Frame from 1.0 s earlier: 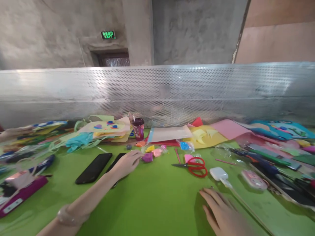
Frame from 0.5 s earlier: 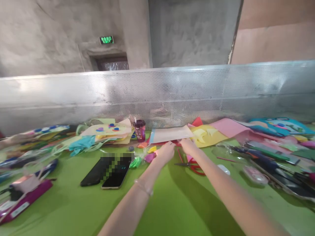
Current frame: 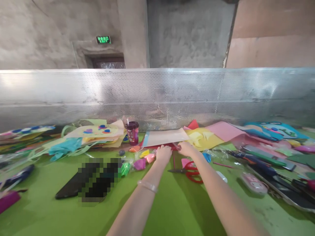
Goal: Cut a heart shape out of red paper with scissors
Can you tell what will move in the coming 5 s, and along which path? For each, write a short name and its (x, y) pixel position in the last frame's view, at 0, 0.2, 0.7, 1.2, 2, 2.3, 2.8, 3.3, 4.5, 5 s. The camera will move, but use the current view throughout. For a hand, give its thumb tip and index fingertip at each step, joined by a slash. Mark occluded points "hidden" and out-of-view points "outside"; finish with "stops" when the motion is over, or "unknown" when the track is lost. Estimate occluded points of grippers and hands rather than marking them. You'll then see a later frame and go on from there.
red paper sheet: (160, 146) (160, 146) (160, 146) (160, 146) (166, 147) (166, 148) hidden hidden hidden (166, 147)
left hand: (172, 152)/(170, 149) (172, 152)/(170, 148) (173, 151)/(172, 147) (172, 150)/(170, 147) (181, 154)/(179, 149) (181, 154)/(180, 149) (178, 152)/(180, 142) (178, 152)/(178, 141) (181, 152)/(182, 148) (184, 152)/(183, 154)
right hand: (176, 148)/(178, 146) (179, 141)/(180, 138) (178, 145)/(179, 142) (178, 145)/(180, 142) (178, 142)/(179, 141) (177, 141)/(179, 141) unknown

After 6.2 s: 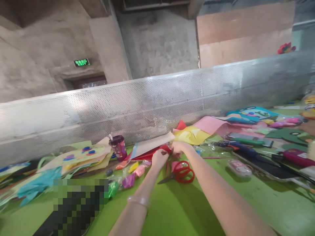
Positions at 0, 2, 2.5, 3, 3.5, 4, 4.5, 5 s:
right hand: (169, 155)/(170, 155) (166, 151)/(166, 152) (166, 149)/(166, 151) unknown

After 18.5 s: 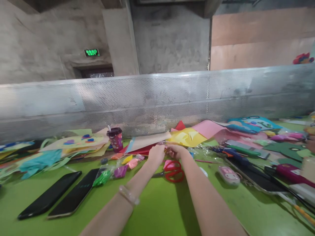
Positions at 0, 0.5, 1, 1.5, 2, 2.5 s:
white sheet with blue edge: (148, 141) (148, 141) (148, 141) (138, 141) hidden hidden
yellow sheet in glossy plastic sleeve: hidden hidden hidden (163, 140) (146, 130) (137, 121)
left hand: (165, 152)/(163, 151) (167, 151)/(164, 149) (167, 149)/(164, 147) (156, 145)/(161, 139) (129, 120)/(137, 115) (107, 84)/(109, 79)

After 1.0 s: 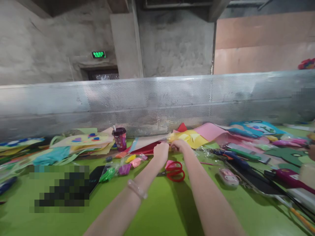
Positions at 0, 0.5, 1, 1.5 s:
white sheet with blue edge: (149, 141) (142, 141) hidden hidden
yellow sheet in glossy plastic sleeve: hidden (165, 142) (149, 131) (143, 122)
left hand: (169, 150)/(166, 148) (158, 146)/(164, 140) (134, 121)/(141, 116) (117, 89)/(119, 84)

